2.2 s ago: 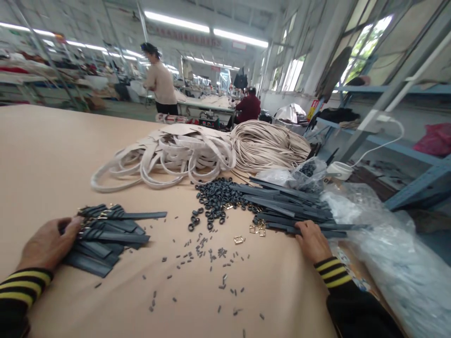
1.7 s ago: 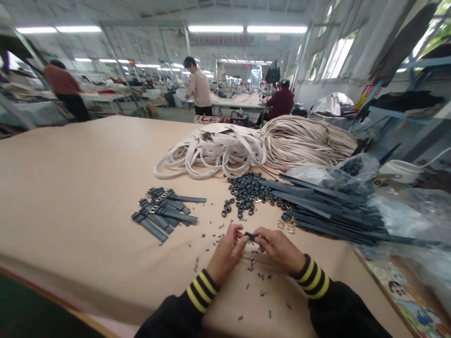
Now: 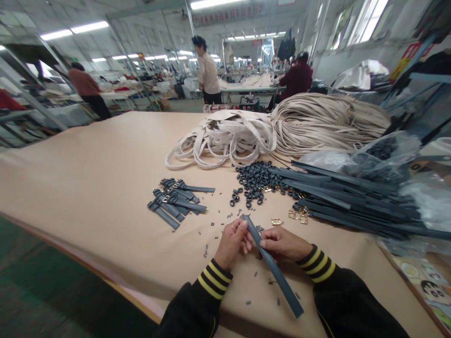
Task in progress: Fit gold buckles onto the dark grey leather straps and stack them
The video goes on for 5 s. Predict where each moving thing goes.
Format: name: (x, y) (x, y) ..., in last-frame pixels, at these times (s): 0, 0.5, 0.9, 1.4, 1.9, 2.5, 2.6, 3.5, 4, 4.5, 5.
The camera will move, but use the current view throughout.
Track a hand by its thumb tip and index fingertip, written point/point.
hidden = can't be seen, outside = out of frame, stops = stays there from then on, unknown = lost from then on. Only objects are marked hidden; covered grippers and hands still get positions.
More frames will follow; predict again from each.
dark grey leather strap: (271, 264) (274, 253) (258, 234) (257, 235) (257, 236) (261, 230) (260, 229) (259, 232) (262, 235) (259, 232) (268, 233)
left hand: (247, 221)/(248, 231) (249, 224)/(247, 230) (254, 224)/(252, 234) (251, 229)/(253, 228) (253, 233)/(258, 238) (232, 206)/(234, 208) (236, 210)/(237, 212) (252, 227)/(249, 230) (258, 233)/(254, 234) (257, 229)/(256, 232) (257, 225)/(256, 229)
right hand: (259, 244)/(266, 252) (260, 239)/(262, 242) (260, 239)/(262, 241) (259, 239)/(260, 240) (258, 239)/(259, 243) (263, 233)/(260, 236) (263, 233)/(260, 235) (266, 234)/(270, 247) (267, 236)/(265, 245) (258, 230)/(256, 226) (274, 235)/(274, 242)

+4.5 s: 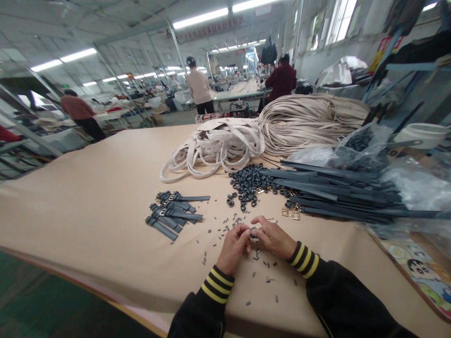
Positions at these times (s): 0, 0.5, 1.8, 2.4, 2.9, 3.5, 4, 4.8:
dark grey leather strap: (254, 234) (262, 233) (262, 224) (264, 221) (266, 218) (258, 222) (256, 227) (250, 225)
left hand: (251, 231)/(251, 234) (251, 227)/(251, 231) (259, 221)/(257, 225) (260, 227)/(259, 233) (255, 224)/(255, 220) (252, 222)/(250, 222) (247, 219)/(244, 221) (254, 225)/(251, 225)
right hand: (253, 231)/(251, 228) (268, 234)/(269, 241) (266, 228)/(265, 234) (261, 232)/(262, 233) (259, 228)/(259, 227) (264, 227)/(263, 230) (259, 230)/(257, 234) (258, 230)/(255, 222)

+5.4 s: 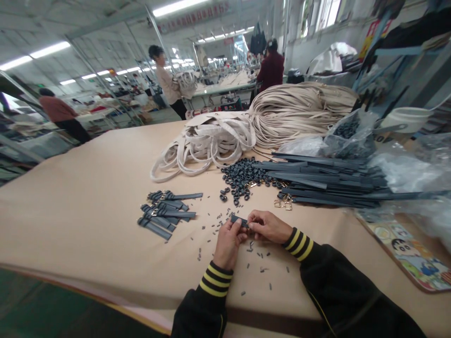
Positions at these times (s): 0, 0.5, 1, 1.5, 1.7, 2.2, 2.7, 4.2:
dark grey leather strap: (240, 222) (242, 222) (243, 226) (240, 225) (238, 224) (242, 225) (245, 235) (247, 232)
gold buckle: (248, 226) (250, 228) (248, 228) (247, 228) (246, 228) (249, 226) (245, 230) (241, 233)
left hand: (242, 220)/(243, 222) (249, 224)/(247, 226) (246, 223)/(244, 225) (246, 224)/(246, 227) (246, 224)/(246, 229) (246, 229)/(247, 227) (246, 232)/(245, 236) (239, 225)/(236, 233)
right hand: (250, 226)/(250, 227) (251, 227)/(252, 228) (251, 227)/(251, 223) (247, 228)/(253, 232) (247, 227)/(253, 232) (248, 224)/(258, 228) (245, 235)/(254, 237) (251, 237)/(251, 235)

